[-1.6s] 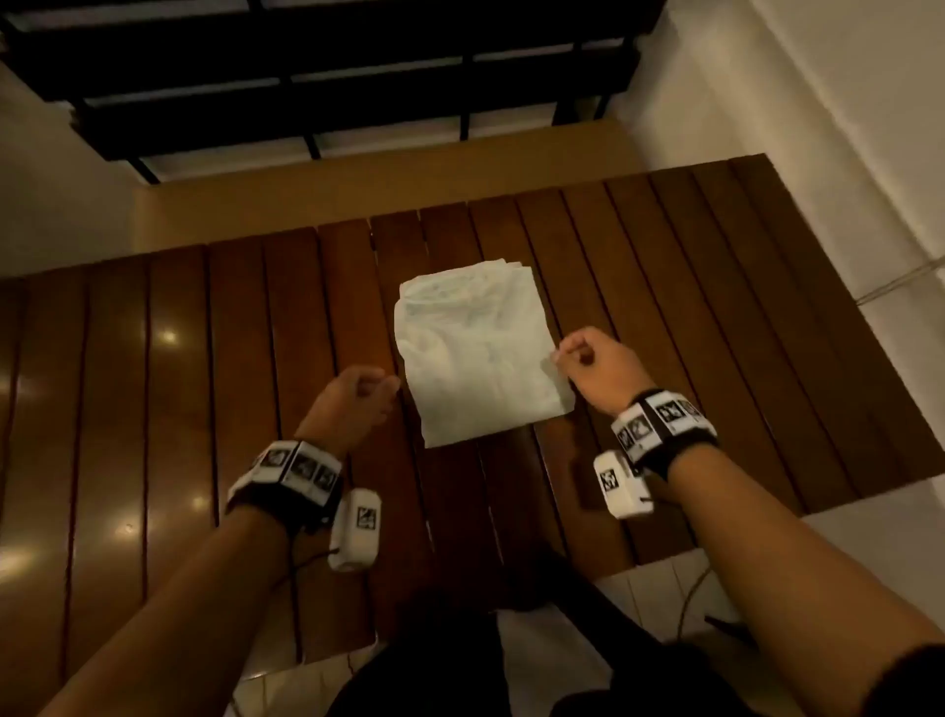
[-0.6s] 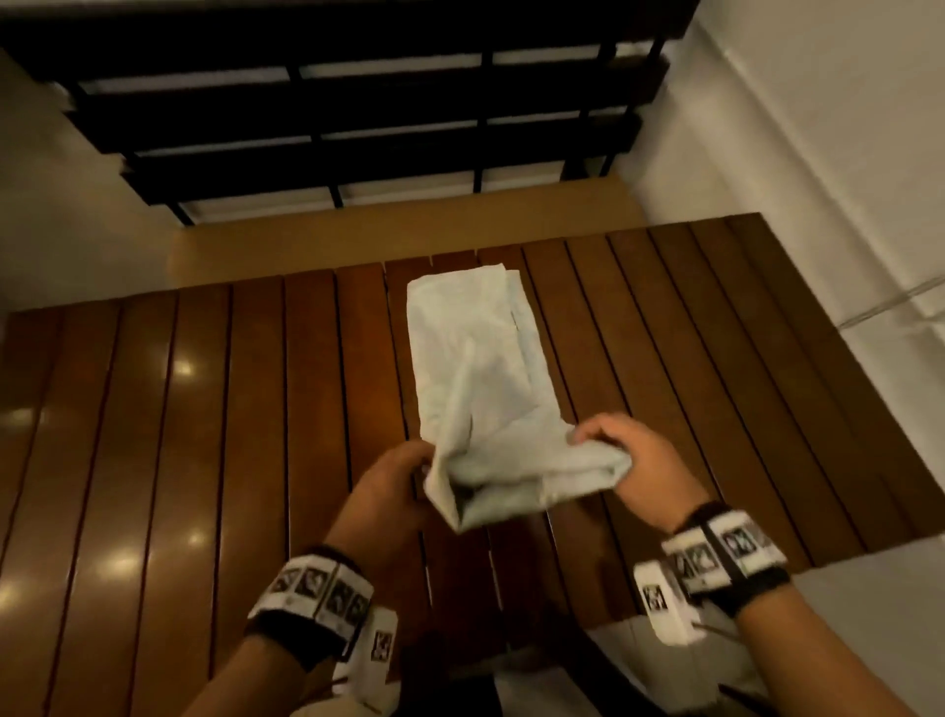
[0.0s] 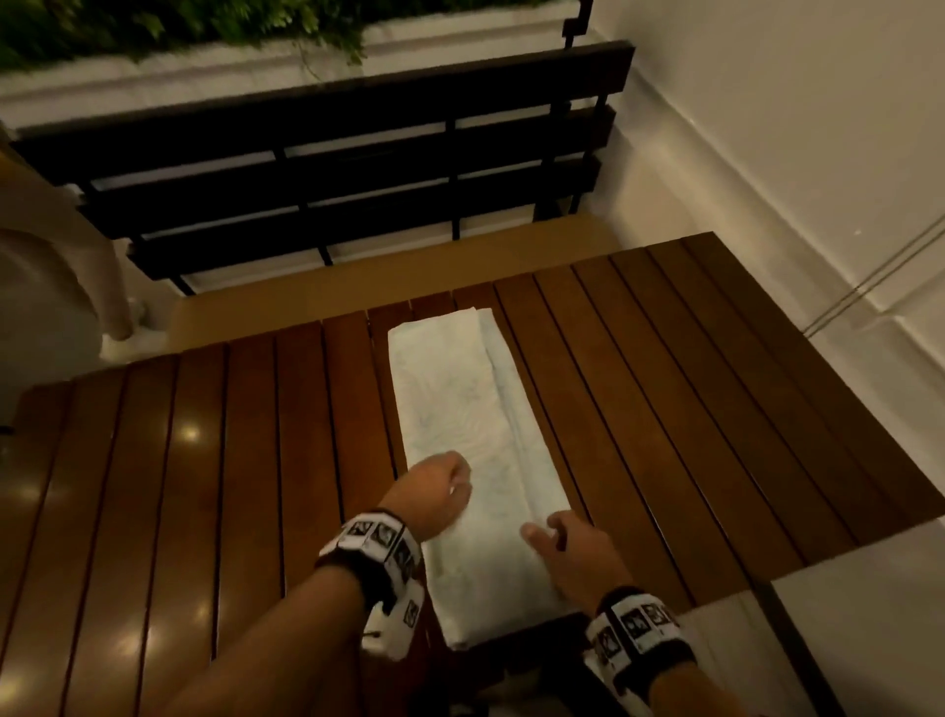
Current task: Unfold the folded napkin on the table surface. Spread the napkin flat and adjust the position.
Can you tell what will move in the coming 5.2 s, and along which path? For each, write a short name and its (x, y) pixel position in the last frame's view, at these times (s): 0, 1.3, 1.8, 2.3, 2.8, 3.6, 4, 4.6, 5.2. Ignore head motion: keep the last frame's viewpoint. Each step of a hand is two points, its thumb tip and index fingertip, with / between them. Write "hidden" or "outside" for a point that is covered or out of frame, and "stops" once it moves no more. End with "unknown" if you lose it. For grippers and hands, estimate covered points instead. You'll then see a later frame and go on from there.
pale blue leaf-patterned cloth napkin: (475, 458) (415, 464) (415, 478) (461, 450) (517, 423) (482, 454) (453, 464) (455, 449) (517, 430)
left hand: (468, 480)/(465, 481) (297, 400)/(290, 401) (416, 425)/(393, 423) (503, 370)/(494, 374) (619, 366)/(614, 369) (312, 647)/(338, 602) (330, 636)/(333, 614) (431, 471)/(432, 471) (416, 432)/(434, 418)
right hand: (526, 525)/(542, 528) (328, 573)/(351, 572) (402, 566)/(452, 528) (510, 497)/(511, 480) (672, 446)/(678, 448) (676, 518)/(691, 496) (562, 549)/(562, 536) (374, 571)/(399, 495) (608, 414)/(602, 392)

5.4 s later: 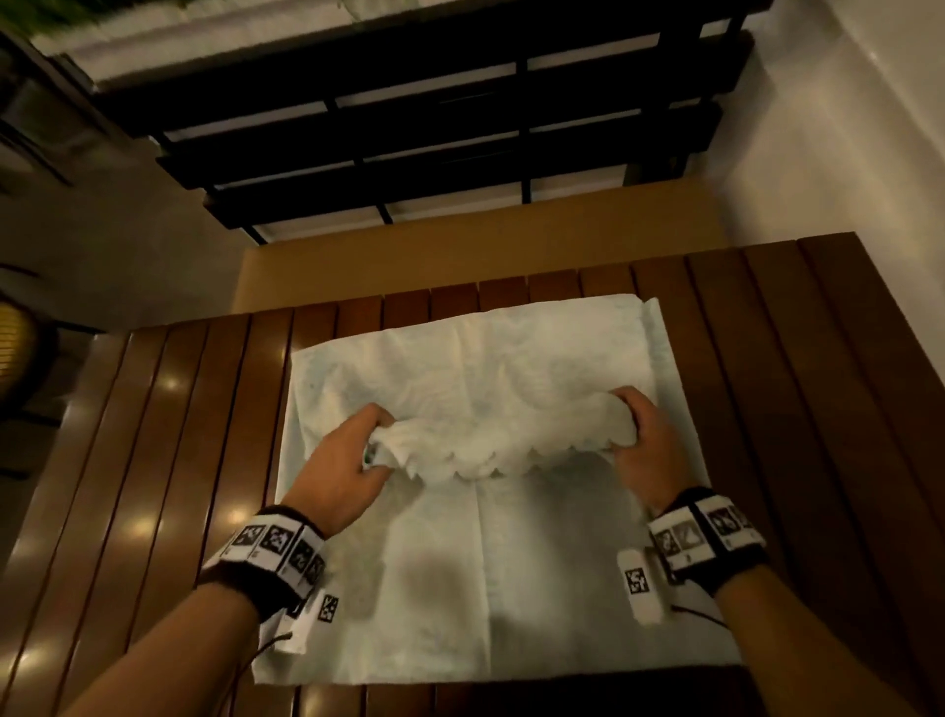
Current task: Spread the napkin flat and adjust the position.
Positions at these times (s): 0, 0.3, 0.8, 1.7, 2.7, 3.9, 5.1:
pale blue leaf-patterned cloth napkin: (481, 485) (472, 477) (458, 382) (470, 388) (452, 467) (464, 527) (481, 422)
left hand: (408, 463)/(398, 439) (379, 439)/(387, 431) (362, 205)/(358, 205) (337, 278)/(330, 230) (391, 522)/(386, 499) outside (314, 314)/(292, 316)
right hand: (583, 439)/(591, 405) (574, 461)/(591, 466) (559, 173)/(554, 179) (581, 244)/(586, 208) (484, 519)/(527, 462) outside (614, 272)/(627, 292)

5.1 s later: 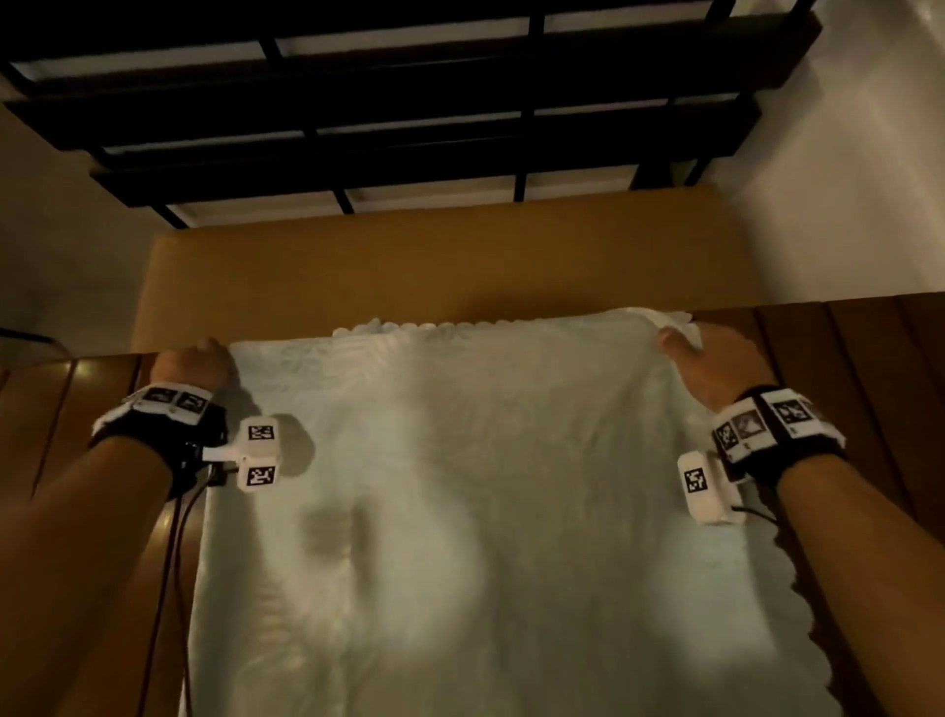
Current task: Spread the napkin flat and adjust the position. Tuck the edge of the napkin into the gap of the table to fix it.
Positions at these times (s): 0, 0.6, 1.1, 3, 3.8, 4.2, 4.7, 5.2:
pale blue leaf-patterned cloth napkin: (480, 532) (452, 656) (442, 707) hidden outside outside outside outside
left hand: (236, 363)/(202, 363) outside outside unknown
right hand: (665, 327)/(672, 349) outside outside unknown

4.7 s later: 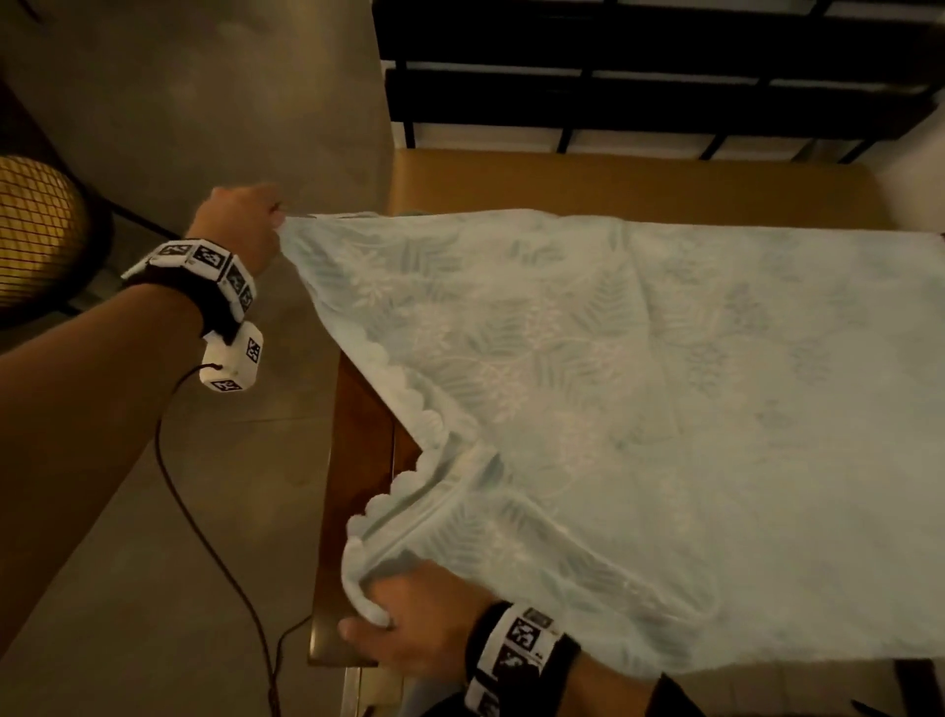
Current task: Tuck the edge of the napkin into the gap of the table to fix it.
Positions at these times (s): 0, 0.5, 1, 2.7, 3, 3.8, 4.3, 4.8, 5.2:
pale blue leaf-patterned cloth napkin: (664, 421) (664, 421) (695, 453) (599, 412) (598, 411) (657, 446) (537, 455) (498, 442) (542, 439)
left hand: (267, 217)/(264, 227) (405, 493)/(406, 476) (458, 680)/(457, 677) (388, 205)/(398, 202) (336, 405)/(322, 392) (311, 642)/(307, 642) (318, 601)/(302, 588) (271, 657)/(256, 652) (242, 681)/(246, 703)
right hand: (343, 615)/(365, 600) (548, 531)/(542, 527) (755, 618)/(778, 603) (684, 217)/(687, 212) (680, 377)/(676, 363) (673, 606)/(697, 614) (291, 715)/(292, 646) (313, 679)/(313, 638) (305, 676)/(303, 636)

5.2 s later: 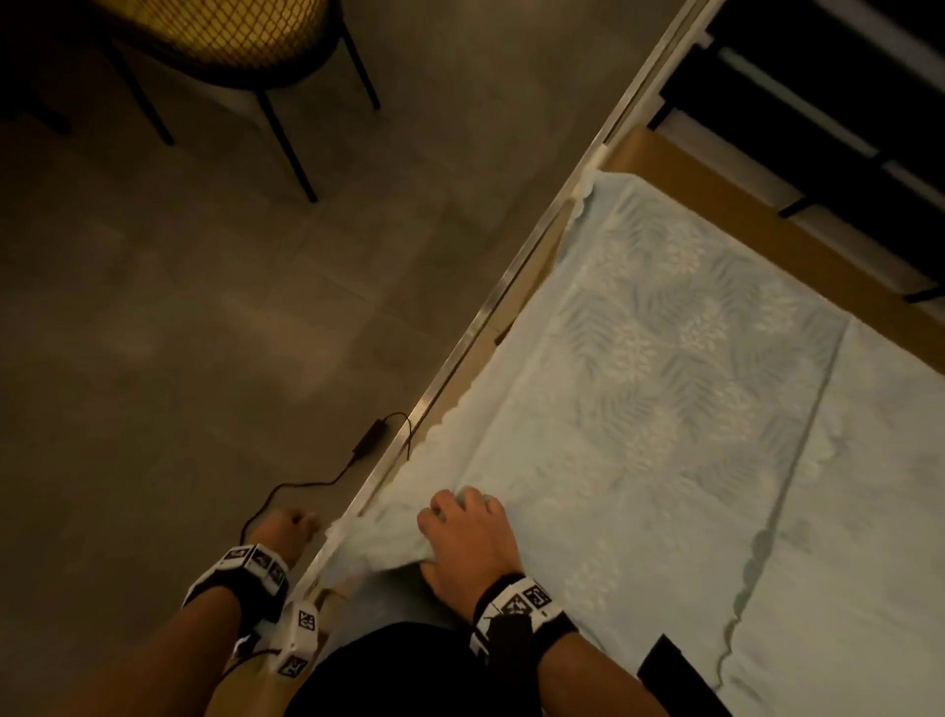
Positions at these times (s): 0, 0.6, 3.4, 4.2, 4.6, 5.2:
pale blue leaf-patterned cloth napkin: (746, 488) (785, 448) (847, 549) (872, 538) (881, 535) outside
left hand: (313, 519)/(312, 540) (438, 346)/(434, 359) (769, 513)/(734, 502) unknown
right hand: (419, 560)/(423, 523) (610, 345)/(613, 345) (832, 695)/(818, 695) unknown

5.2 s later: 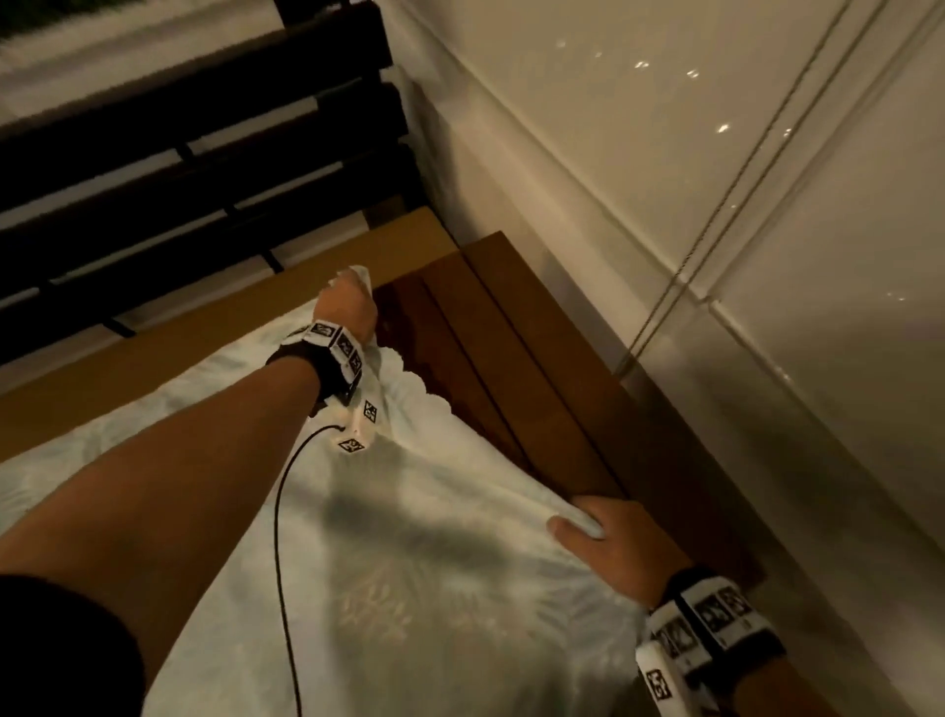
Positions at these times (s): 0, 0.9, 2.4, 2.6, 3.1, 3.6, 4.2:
pale blue leaf-patterned cloth napkin: (325, 540) (342, 514) (342, 514) (342, 514) (388, 441) (411, 401) (469, 366)
left hand: (356, 287)/(348, 281) (431, 644)/(437, 614) (261, 476)/(256, 465) (223, 360)/(209, 347) (242, 342)/(238, 363) (334, 311)/(336, 311) (514, 227)/(493, 247)
right hand: (545, 523)/(556, 530) (697, 568)/(696, 519) (509, 335)/(514, 326) (439, 285)/(442, 257) (451, 249)/(451, 254) (580, 276)/(578, 281) (503, 256)/(507, 257)

